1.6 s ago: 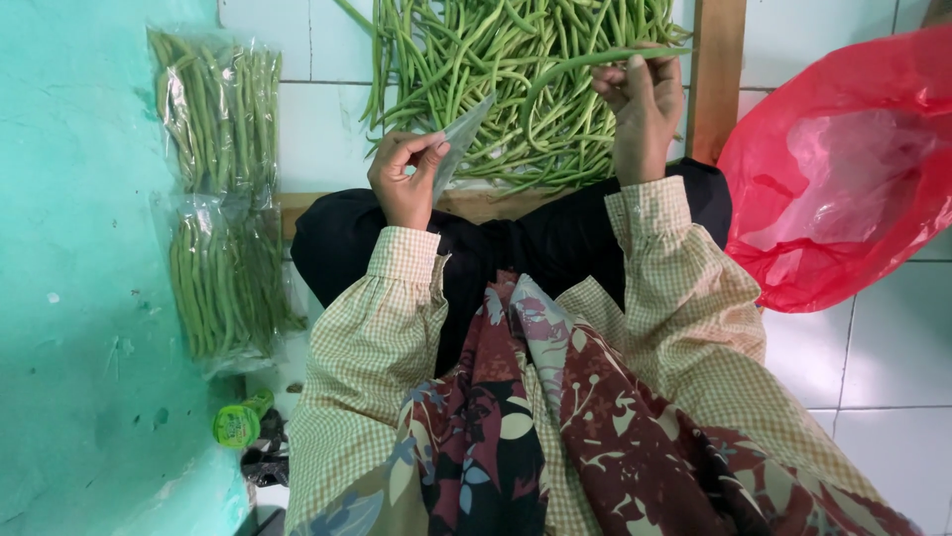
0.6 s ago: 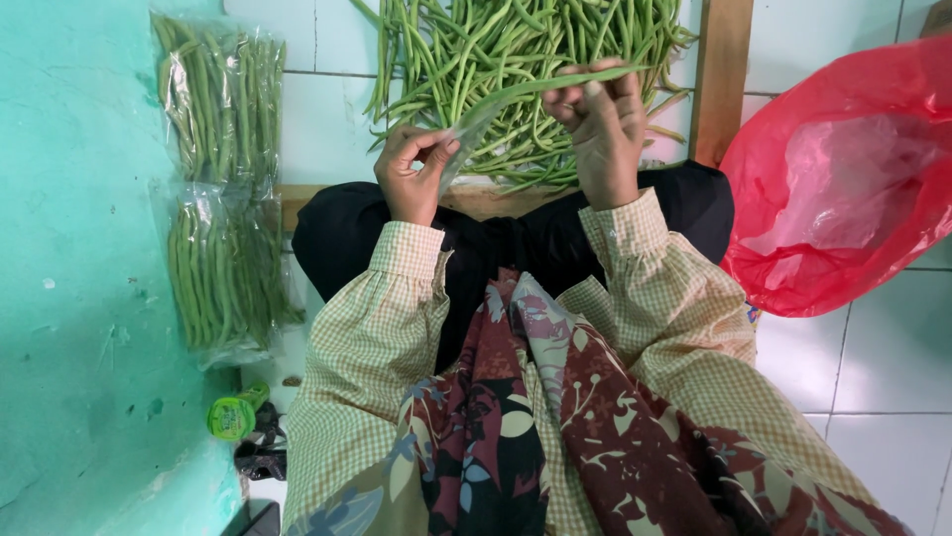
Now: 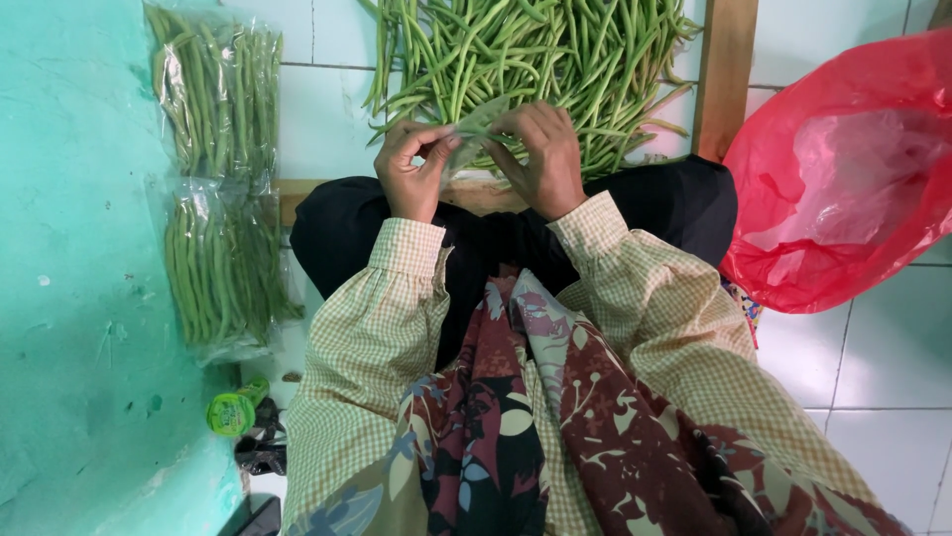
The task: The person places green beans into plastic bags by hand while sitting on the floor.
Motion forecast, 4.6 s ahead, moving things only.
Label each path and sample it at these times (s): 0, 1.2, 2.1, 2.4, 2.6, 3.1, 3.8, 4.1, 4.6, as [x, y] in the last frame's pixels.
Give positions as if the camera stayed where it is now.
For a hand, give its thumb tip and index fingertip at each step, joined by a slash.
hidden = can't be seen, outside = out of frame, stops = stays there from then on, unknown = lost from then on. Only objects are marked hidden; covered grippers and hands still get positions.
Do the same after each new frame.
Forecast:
green bean: hidden hidden [607, 54] [563, 43] [519, 98] [516, 104] [593, 62] [589, 60] [488, 121]
right hand: [483, 139]/[493, 130] [503, 158]/[501, 150] [596, 66]/[599, 52] [587, 75]/[583, 55] [564, 83]/[562, 74] [588, 77]/[562, 80] [587, 67]/[596, 58] [576, 68]/[584, 60] [503, 106]/[497, 93]

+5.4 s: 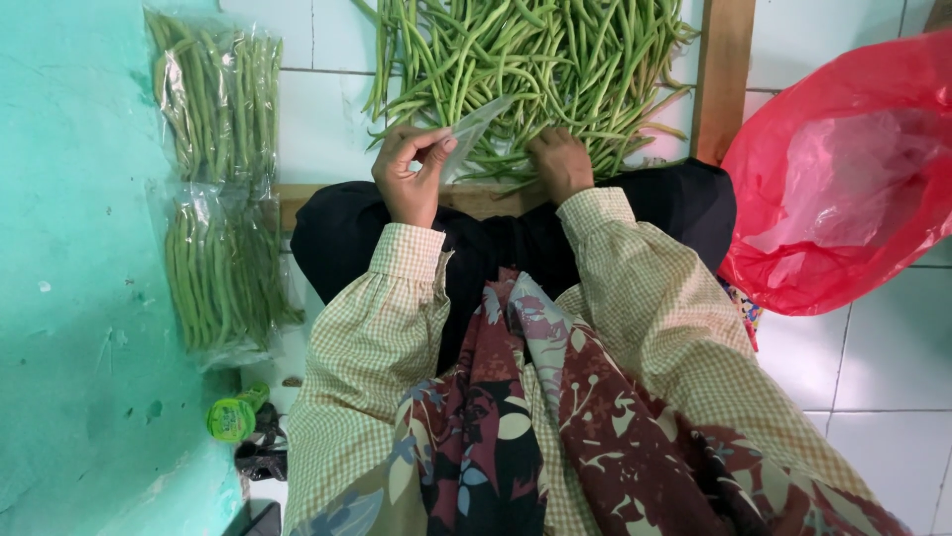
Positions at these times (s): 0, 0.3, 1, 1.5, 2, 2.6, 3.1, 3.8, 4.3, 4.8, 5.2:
green bean: hidden [520, 96] [605, 57] [564, 61] [517, 100] [482, 121] hidden hidden hidden hidden hidden
green bean: hidden hidden hidden hidden hidden hidden hidden hidden [603, 77] [559, 79] [509, 105]
right hand: [537, 152]/[531, 149] [566, 128]/[569, 115] [576, 96]/[585, 86] [532, 98]/[535, 83] [478, 133]/[474, 112] [506, 108]/[500, 104] [460, 145]/[462, 134] [492, 181]/[496, 175] [654, 53]/[660, 53] [617, 57]/[628, 53] [542, 85]/[556, 73]

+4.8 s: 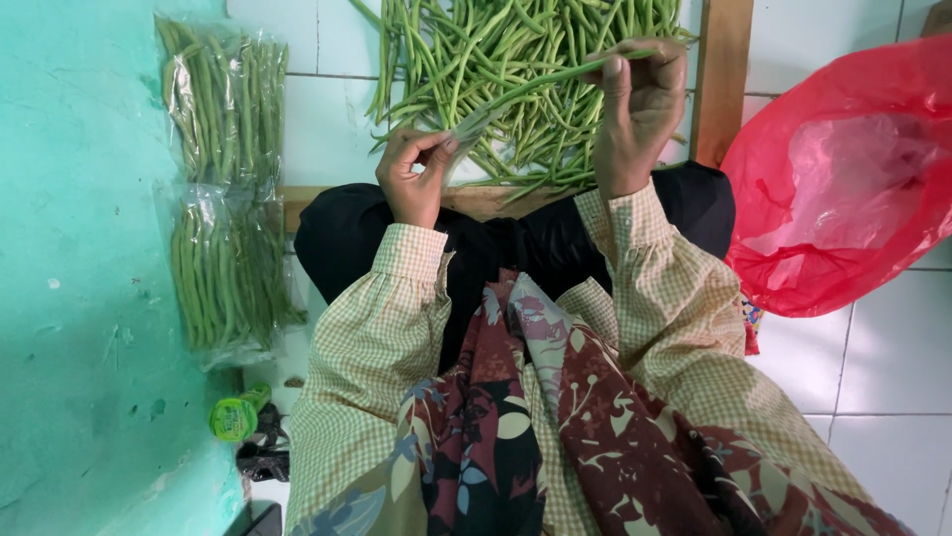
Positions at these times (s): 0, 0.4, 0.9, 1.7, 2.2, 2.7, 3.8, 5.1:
clear plastic bag of green beans: [469, 132] [469, 138] [472, 136] [554, 139] [598, 183] [590, 194] [524, 147] [428, 76]
green bean: [558, 77] [509, 104] hidden hidden hidden hidden hidden hidden
left hand: [455, 138]/[448, 135] [455, 138]/[448, 134] [457, 141]/[452, 136] [561, 197]/[548, 173] [557, 242]/[551, 222] [564, 252]/[553, 230] [540, 195]/[523, 173] [458, 125]/[436, 97]
right hand: [615, 55]/[626, 52] [542, 84]/[556, 72] [459, 150]/[462, 135] [508, 192]/[511, 168] [584, 196]/[568, 187] [595, 193]/[583, 188] [565, 168]/[568, 153] [589, 124]/[591, 120]

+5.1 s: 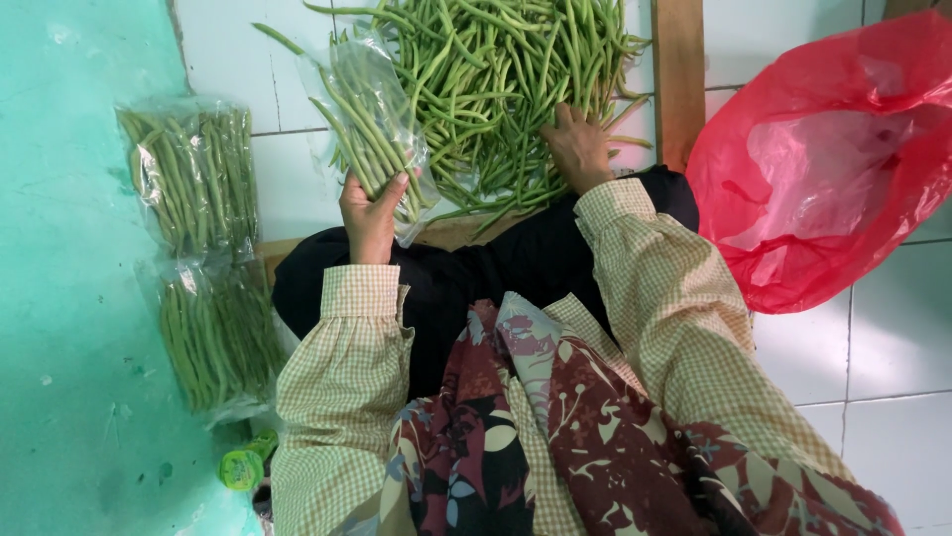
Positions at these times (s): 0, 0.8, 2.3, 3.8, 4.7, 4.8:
clear plastic bag of green beans: [372, 131] [379, 135] [438, 141] [422, 140] [419, 143] [411, 148]
green bean: hidden [612, 67] [492, 59] [442, 75] [442, 120] hidden
left hand: [408, 172]/[383, 149] [412, 185]/[400, 166] [431, 194]/[419, 171] [432, 192]/[418, 170] [429, 194]/[420, 178] [426, 194]/[414, 170]
right hand: [548, 141]/[549, 137] [675, 49]/[667, 39] outside/[545, 8] [450, 27]/[474, 53] [436, 105]/[440, 69] [443, 127]/[447, 87]

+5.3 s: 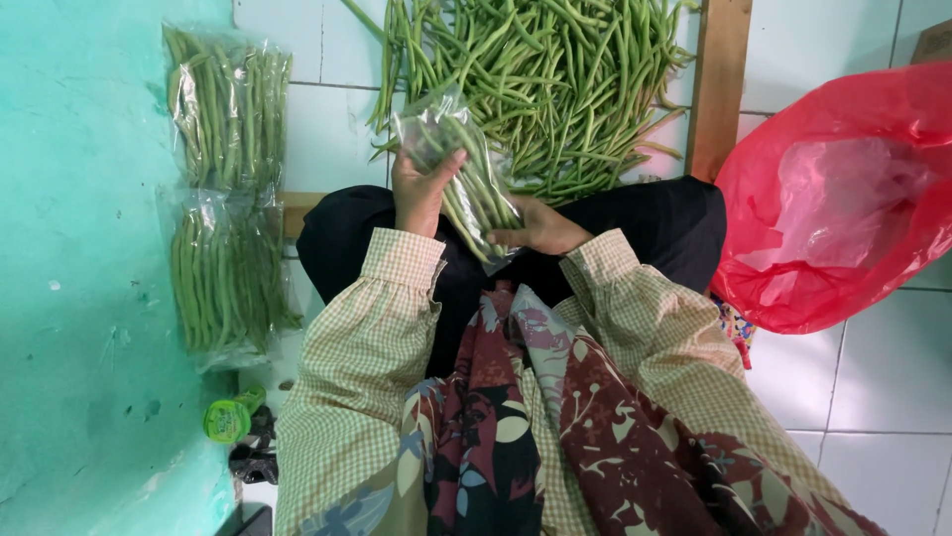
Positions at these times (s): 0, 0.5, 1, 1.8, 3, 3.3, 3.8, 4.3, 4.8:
clear plastic bag of green beans: [461, 176] [483, 190] [490, 158] [499, 159] [240, 230] [220, 281] [216, 268] stops
left hand: [468, 152]/[438, 125] [443, 138]/[440, 113] [496, 174]/[490, 166] [497, 177]/[491, 171] [210, 342]/[173, 331] [225, 336]/[180, 331] [260, 311]/[206, 302] [346, 216]/[308, 181] [558, 215]/[559, 198]
right hand: [482, 232]/[474, 212] [501, 246]/[487, 224] [513, 194]/[501, 198] [491, 210]/[509, 220] [197, 215]/[202, 213] [193, 272]/[173, 225] [210, 289]/[172, 278] [486, 180]/[475, 162] [571, 163]/[580, 156]

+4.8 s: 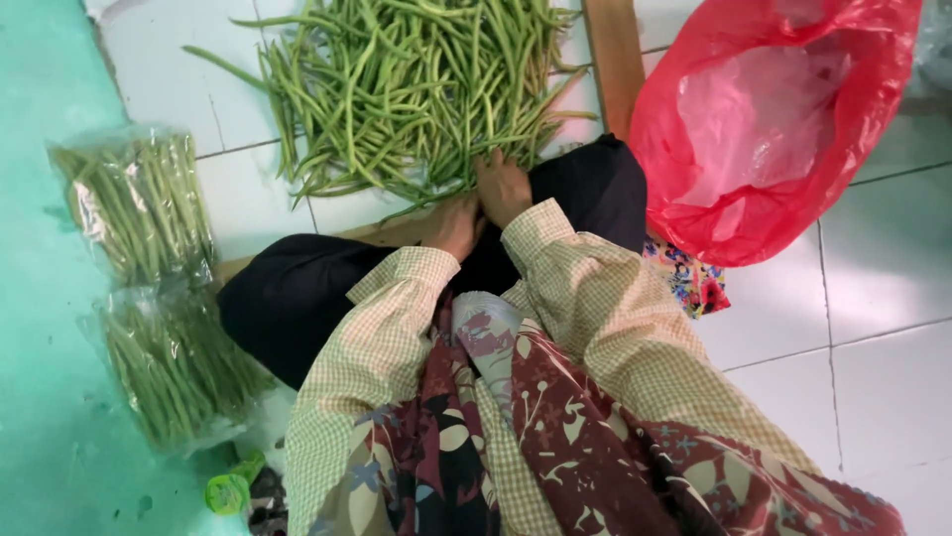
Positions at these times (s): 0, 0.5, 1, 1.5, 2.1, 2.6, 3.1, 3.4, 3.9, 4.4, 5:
empty clear plastic bag: hidden hidden hidden hidden [621, 181] [439, 170] [393, 193] [368, 164] [352, 152] [358, 147] [369, 160]
green bean: hidden hidden hidden hidden hidden hidden hidden hidden hidden [435, 72] [413, 126]
left hand: [482, 218]/[479, 201] [515, 174]/[516, 168] [669, 201]/[696, 167] [663, 198]/[673, 175] [583, 151]/[559, 117] [381, 173]/[344, 139] [399, 191]/[390, 177] [343, 165]/[343, 151] [336, 160]/[335, 151] [344, 164]/[341, 159] [356, 170]/[347, 163]
right hand: [475, 167]/[485, 156] [640, 143]/[644, 128] [688, 190]/[742, 168] [723, 177]/[732, 171] [638, 188]/[642, 178] [524, 164]/[527, 126] [387, 181]/[378, 162] [489, 81]/[495, 65] [493, 118]/[500, 105] [475, 90]/[466, 73] [462, 84]/[446, 89]

